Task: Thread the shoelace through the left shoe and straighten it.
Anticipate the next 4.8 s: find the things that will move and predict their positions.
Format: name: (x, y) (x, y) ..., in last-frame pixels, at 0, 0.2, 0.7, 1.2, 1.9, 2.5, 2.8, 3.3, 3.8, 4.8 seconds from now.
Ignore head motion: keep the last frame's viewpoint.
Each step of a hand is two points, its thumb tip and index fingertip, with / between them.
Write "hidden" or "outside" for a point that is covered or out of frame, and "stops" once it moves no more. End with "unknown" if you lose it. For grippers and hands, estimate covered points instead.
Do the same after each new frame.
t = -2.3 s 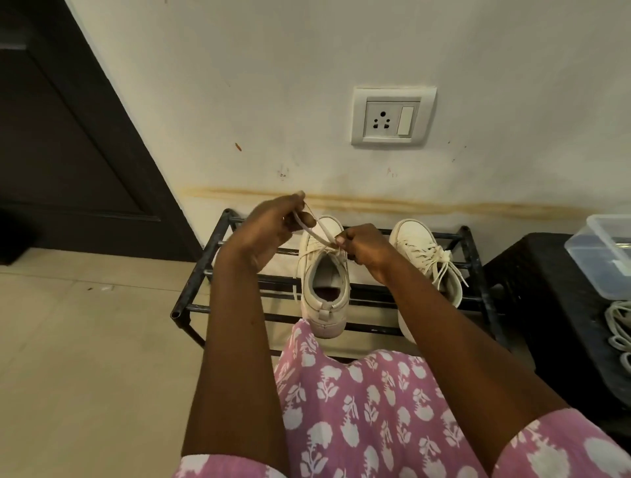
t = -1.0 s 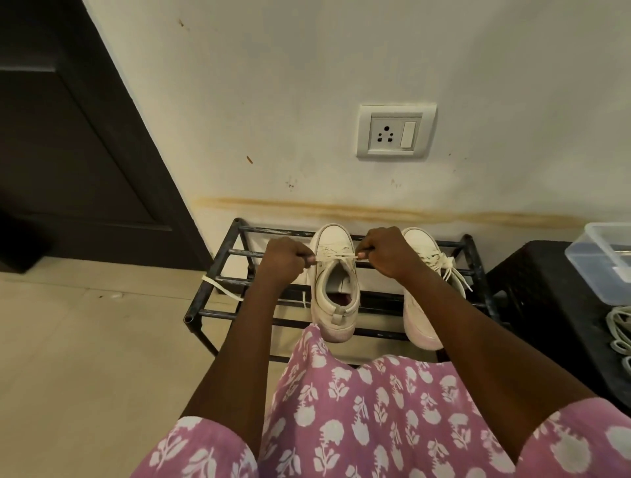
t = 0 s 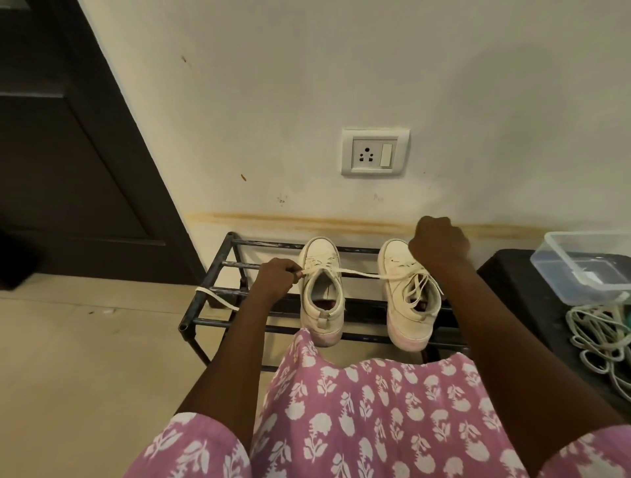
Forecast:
white shoelace: (330, 269) (327, 265) (325, 269) (327, 264) (331, 250) (329, 248) (329, 250) (328, 245) (321, 253) (322, 256)
left hand: (299, 272)/(301, 272) (314, 267)/(313, 267) (307, 266)/(310, 268) (306, 242)/(319, 249) (335, 241)/(341, 247) (329, 238)/(335, 249) (330, 240)/(335, 252) (323, 240)/(327, 232) (322, 240)/(312, 218) (316, 251)/(322, 242)
right hand: (424, 239)/(423, 235) (347, 261)/(345, 258) (346, 266)/(340, 269) (342, 264)/(340, 262) (330, 236)/(324, 232) (333, 249)/(336, 243) (335, 249)/(337, 243) (338, 250)/(344, 239) (324, 247)/(325, 244) (331, 254)/(327, 250)

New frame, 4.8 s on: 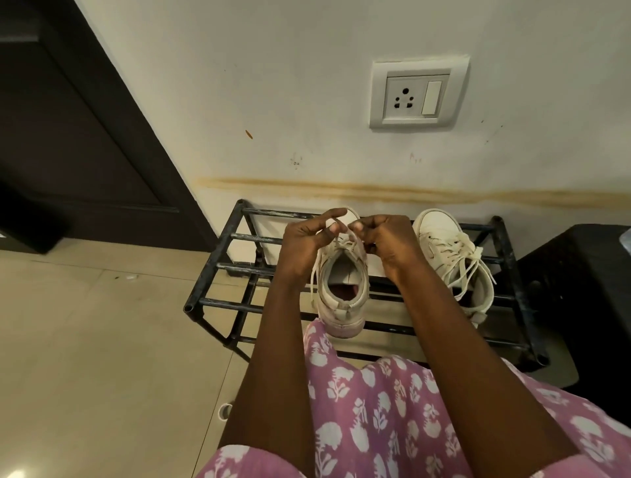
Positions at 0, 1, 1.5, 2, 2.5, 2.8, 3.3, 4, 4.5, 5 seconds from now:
white shoelace: (343, 234) (340, 251) (339, 252) (345, 242) (344, 227) (347, 232) (351, 229) (347, 236) (349, 231) (348, 237)
left hand: (336, 227)/(343, 216) (290, 227)/(309, 232) (309, 262)/(315, 264) (296, 195)/(316, 210) (337, 210)/(346, 209) (348, 223)/(352, 230) (357, 218)/(363, 227) (342, 216)/(349, 230) (344, 212)/(354, 219) (345, 216)/(339, 198)
right hand: (354, 230)/(349, 227) (384, 246)/(382, 244) (378, 262)/(372, 263) (386, 243)/(378, 231) (348, 205)/(349, 201) (345, 206)/(342, 200) (353, 205)/(351, 197) (369, 215)/(365, 211) (374, 211)/(368, 211) (349, 225)/(356, 220)

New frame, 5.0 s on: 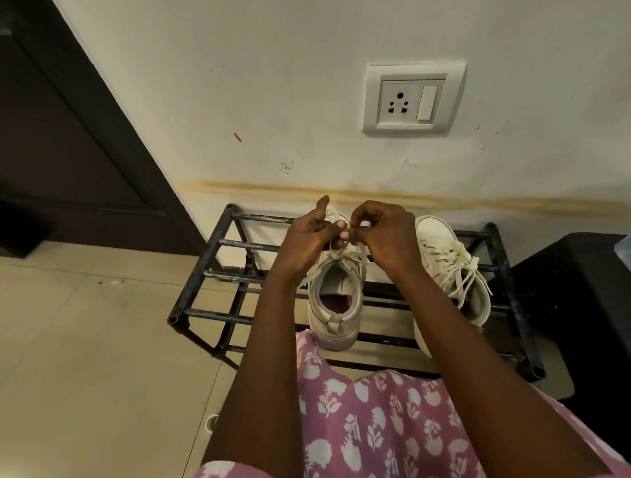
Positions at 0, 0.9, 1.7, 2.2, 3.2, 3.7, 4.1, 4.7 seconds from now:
white sneaker: (335, 288) (335, 288) (335, 288) (335, 288) (335, 278) (339, 263) (360, 284) (342, 433)
white sneaker: (454, 276) (454, 276) (454, 276) (454, 276) (466, 300) (456, 273) (447, 307) outside
white shoelace: (341, 246) (343, 238) (341, 249) (340, 255) (342, 264) (339, 255) (359, 268) (334, 422)
left hand: (338, 225)/(332, 205) (337, 238)/(343, 215) (325, 230)/(336, 241) (307, 240)/(317, 250) (370, 340)/(338, 306) (353, 319)/(344, 306) (371, 354)/(375, 349) outside
right hand: (343, 234)/(350, 229) (350, 236)/(338, 239) (354, 243)/(348, 245) (379, 254)/(368, 259) (422, 331)/(455, 304) (428, 325)/(433, 321) (418, 364)/(421, 361) outside

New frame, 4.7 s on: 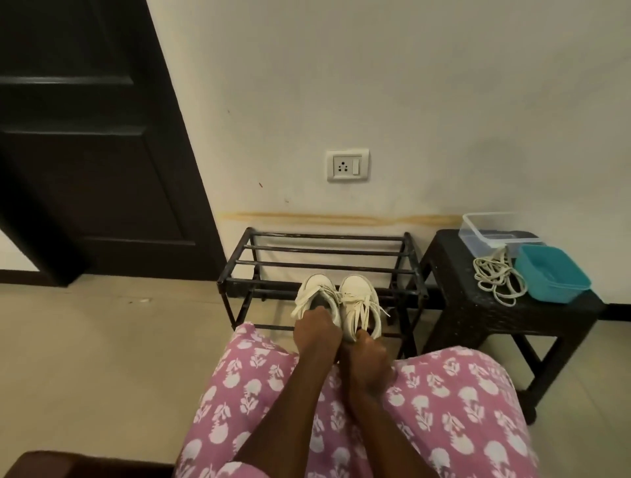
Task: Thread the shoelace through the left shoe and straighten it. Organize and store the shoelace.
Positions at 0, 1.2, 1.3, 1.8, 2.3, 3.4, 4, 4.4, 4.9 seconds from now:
white sneaker: (360, 307) (346, 298) (345, 299) (344, 297) (343, 303) stops
white tape roll: (227, 391) (227, 391) (227, 391) (227, 391) (227, 391) (227, 391) (228, 391) (235, 361) (295, 272)
small white cap: hidden (266, 374) (266, 374) (266, 374) hidden hidden hidden (247, 357) (314, 274)
left hand: (329, 324)/(323, 318) (324, 321)/(324, 321) (325, 321)/(324, 319) (321, 317)/(320, 311) (290, 287)/(291, 288) (222, 384)/(219, 381) (227, 394)/(223, 386) (236, 367)/(231, 357) (299, 278)/(294, 268)
right hand: (347, 337)/(356, 336) (340, 316)/(344, 319) (337, 317)/(342, 319) (336, 314)/(342, 304) (311, 283)/(308, 283) (249, 378)/(252, 375) (251, 389)/(248, 389) (247, 355)/(242, 357) (315, 274)/(309, 271)

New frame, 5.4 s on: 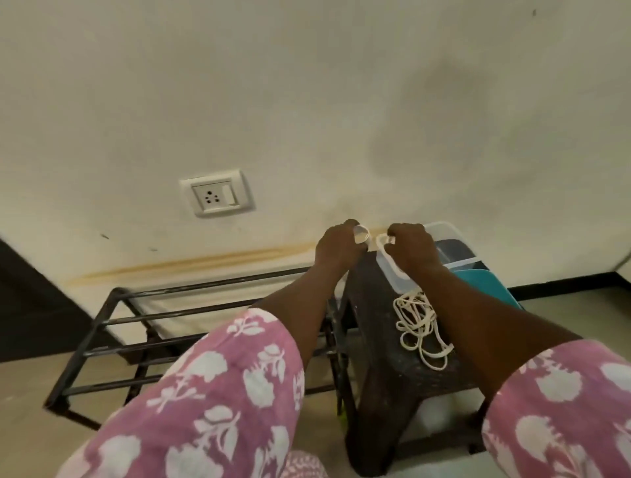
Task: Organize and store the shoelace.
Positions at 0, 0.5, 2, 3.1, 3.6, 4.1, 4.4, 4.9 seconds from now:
white tape roll: (361, 235) hidden hidden hidden hidden hidden (400, 257) (400, 257)
small white cap: (388, 239) hidden hidden hidden hidden hidden (406, 273) (406, 273)
white battery: (156, 477) (156, 477) (156, 477) outside (115, 476) (98, 387) (215, 274) hidden
white battery: outside outside outside hidden outside (52, 419) (178, 300) (408, 218)
left hand: (366, 244)/(358, 228) (400, 263)/(402, 248) (79, 422)/(74, 419) outside outside (62, 417)/(65, 413) (191, 295)/(186, 293) (404, 231)/(408, 216)
right hand: (387, 241)/(390, 234) (406, 272)/(413, 256) (91, 435)/(102, 423) outside (119, 471)/(116, 473) (98, 400)/(97, 394) (219, 293)/(214, 288) (429, 231)/(432, 228)

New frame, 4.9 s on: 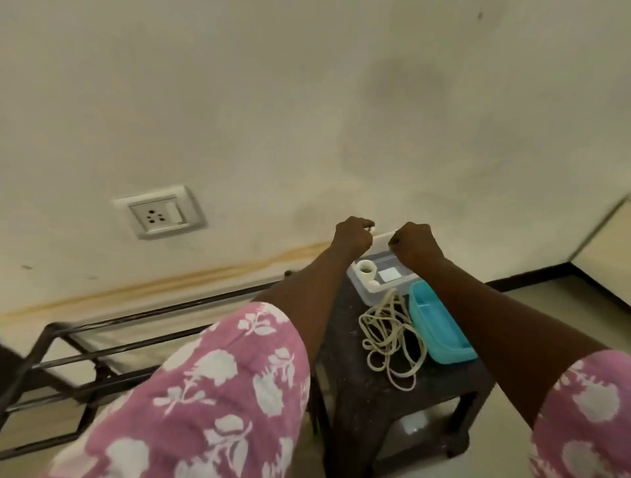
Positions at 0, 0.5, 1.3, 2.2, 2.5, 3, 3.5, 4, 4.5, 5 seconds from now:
round black lid: hidden outside outside outside outside outside outside outside (555, 399) (423, 237)
small translucent white case: hidden hidden outside outside outside outside outside outside (598, 416) (458, 248)
left hand: (367, 243)/(371, 227) (389, 262)/(386, 258) (500, 351)/(496, 341) outside outside outside outside outside (544, 424)/(552, 368) (425, 253)/(411, 218)
right hand: (392, 243)/(395, 238) (395, 263)/(399, 259) (525, 349)/(517, 340) outside outside outside outside outside (589, 451)/(575, 419) (462, 260)/(449, 251)

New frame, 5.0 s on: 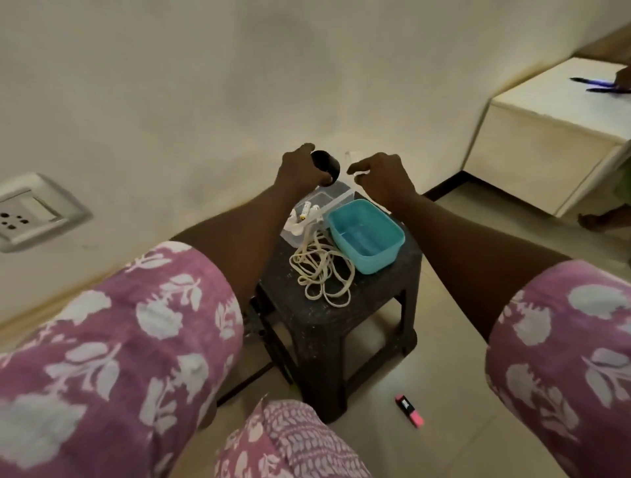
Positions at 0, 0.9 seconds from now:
round black lid: (325, 167) (315, 196)
left hand: (329, 179)/(310, 151) (317, 186)/(311, 176)
right hand: (361, 176)/(350, 172) (322, 178)/(325, 168)

